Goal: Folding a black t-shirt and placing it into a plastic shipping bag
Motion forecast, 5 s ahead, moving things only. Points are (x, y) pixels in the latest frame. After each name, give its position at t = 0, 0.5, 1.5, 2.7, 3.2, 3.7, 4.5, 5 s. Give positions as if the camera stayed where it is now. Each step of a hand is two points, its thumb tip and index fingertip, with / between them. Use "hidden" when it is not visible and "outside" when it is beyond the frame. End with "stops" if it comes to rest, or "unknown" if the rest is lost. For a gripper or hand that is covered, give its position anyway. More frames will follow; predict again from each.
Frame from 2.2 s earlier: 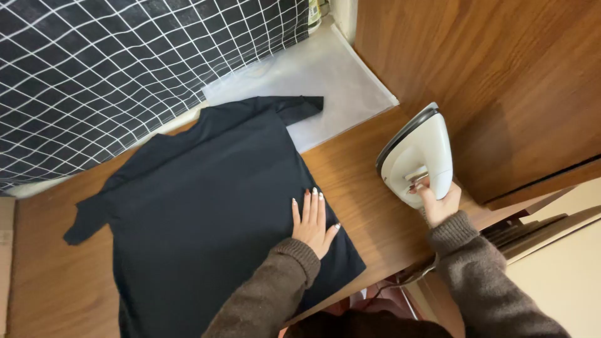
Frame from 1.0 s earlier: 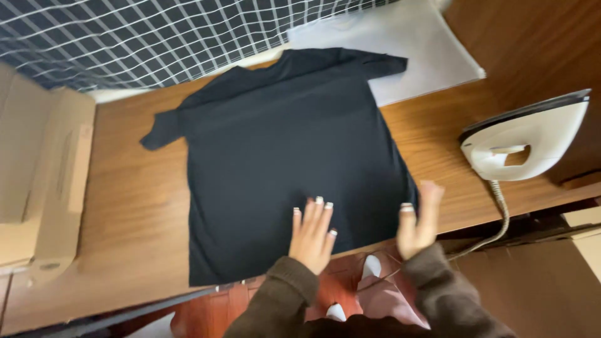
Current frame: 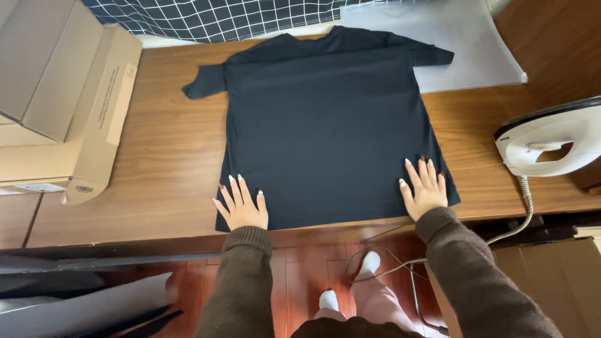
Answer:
black t-shirt: (329, 130) (329, 130) (329, 130) (329, 130) (331, 128) (330, 135) (338, 149) (338, 159)
left hand: (262, 194)/(240, 177) (271, 183)/(240, 169) (285, 157)/(267, 137) (279, 121)/(271, 101) (266, 130)/(249, 114) (269, 160)/(251, 144) (274, 198)/(254, 181) (274, 215)/(256, 197)
right hand: (401, 183)/(407, 163) (395, 165)/(410, 148) (373, 143)/(383, 123) (369, 108)/(371, 88) (390, 113)/(402, 98) (397, 139)/(409, 121) (410, 176)/(422, 156) (416, 196)/(428, 175)

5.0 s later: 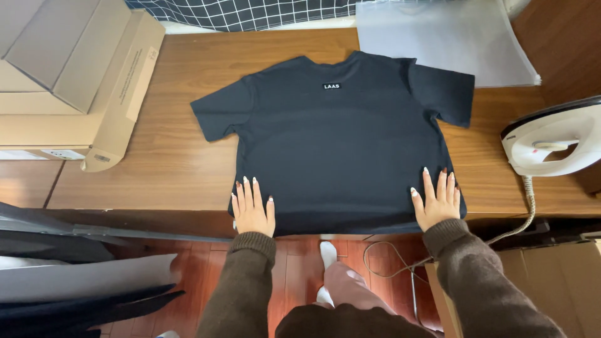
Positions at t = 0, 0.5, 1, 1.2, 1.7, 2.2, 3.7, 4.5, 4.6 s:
left hand: (272, 200)/(256, 181) (267, 211)/(251, 192) (293, 192)/(285, 169) (276, 195)/(265, 173) (331, 192)/(327, 166) (284, 189)/(272, 166) (315, 140)/(318, 121) (321, 109)/(316, 88) (318, 103)/(314, 83)
right hand: (412, 192)/(426, 172) (409, 212)/(431, 189) (380, 200)/(381, 178) (412, 194)/(418, 172) (343, 198)/(341, 177) (409, 186)/(417, 166) (351, 138)/(349, 119) (345, 119)/(339, 101) (352, 109)/(348, 90)

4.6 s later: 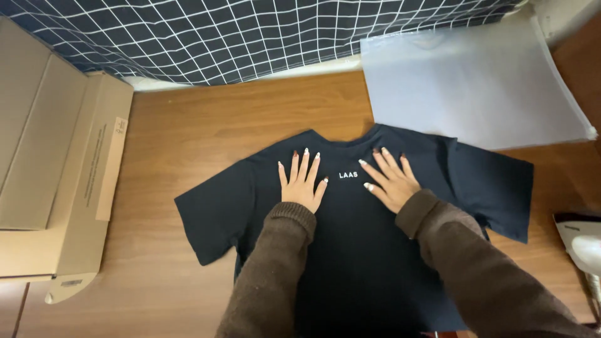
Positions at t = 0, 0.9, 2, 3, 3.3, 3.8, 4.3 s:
black t-shirt: (357, 231) (357, 231) (357, 231) (357, 231) (357, 231) (354, 217) (356, 221)
left hand: (326, 181)/(318, 156) (285, 168)/(273, 147) (336, 254)/(333, 227) (293, 299)/(278, 271) (252, 267)/(245, 252) (196, 225)/(183, 230) (205, 226)/(194, 230)
right hand: (368, 186)/(360, 163) (405, 152)/(416, 131) (374, 257)/(379, 235) (445, 279)/(457, 249) (411, 251)/(420, 222) (366, 233)/(366, 208) (368, 234)/(369, 209)

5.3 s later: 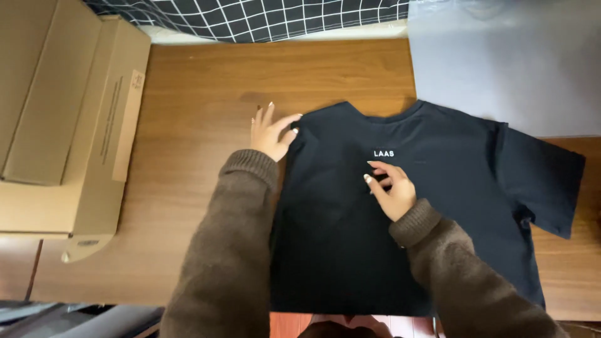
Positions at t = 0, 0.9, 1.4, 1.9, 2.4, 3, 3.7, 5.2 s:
black t-shirt: (394, 211) (388, 213) (390, 210) (394, 212) (393, 212) (396, 217) (394, 220) (382, 211)
left hand: (294, 131)/(298, 118) (296, 141)/(282, 116) (290, 235)/(266, 179) (265, 228)/(238, 181) (293, 167)/(291, 143) (320, 176)/(310, 145) (324, 211)/(316, 180) (345, 186)/(337, 158)
right hand: (368, 179)/(372, 163) (346, 171)/(349, 180) (317, 226)/(321, 231) (310, 235)/(313, 243) (353, 174)/(361, 166) (350, 175)/(357, 176) (353, 175)/(360, 177) (553, 191)/(558, 197)

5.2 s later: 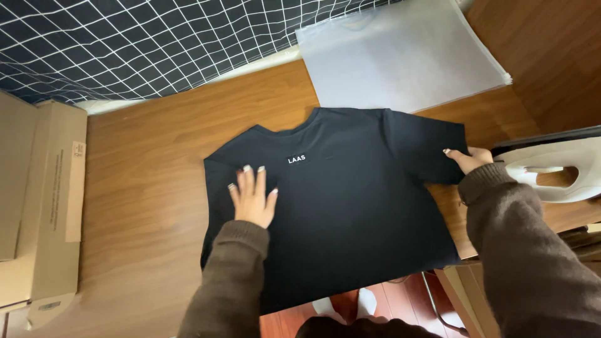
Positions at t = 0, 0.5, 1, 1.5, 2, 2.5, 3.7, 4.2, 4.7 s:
left hand: (274, 191)/(261, 170) (315, 155)/(338, 157) (337, 155)/(332, 155) (331, 164)/(329, 163) (332, 158)/(329, 158) (362, 155)/(364, 143) (367, 170)/(352, 143) (349, 181)/(335, 156) (345, 179)/(335, 155)
right hand: (446, 150)/(457, 154) (378, 181)/(378, 161) (416, 139)/(411, 145) (372, 110)/(368, 114) (373, 124)/(379, 121) (394, 154)/(393, 146) (408, 177)/(411, 172) (354, 168)/(366, 138) (353, 189)/(356, 155)

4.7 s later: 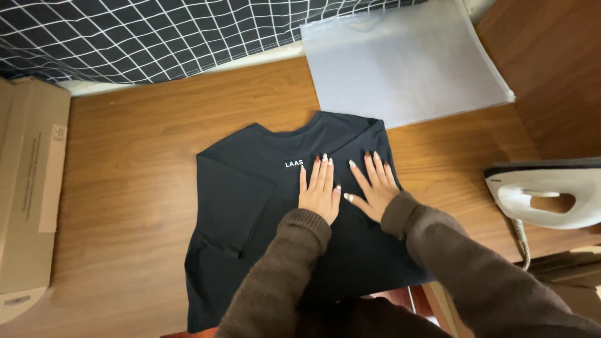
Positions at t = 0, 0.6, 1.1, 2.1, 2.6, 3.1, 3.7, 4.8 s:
black t-shirt: (302, 216) (302, 216) (311, 213) (288, 191) (313, 241) (321, 237) (321, 226) (311, 198)
left hand: (339, 188)/(331, 162) (236, 152)/(235, 146) (205, 163)/(198, 161) (156, 145)/(153, 161) (177, 242)/(182, 254) (253, 232)/(237, 208) (249, 203)/(232, 179) (206, 172)/(193, 179)
right hand: (346, 198)/(352, 163) (394, 160)/(394, 159) (380, 130)/(389, 127) (389, 85)/(385, 87) (426, 175)/(421, 180) (396, 167)/(413, 153) (388, 136)/(398, 127) (379, 136)/(389, 135)

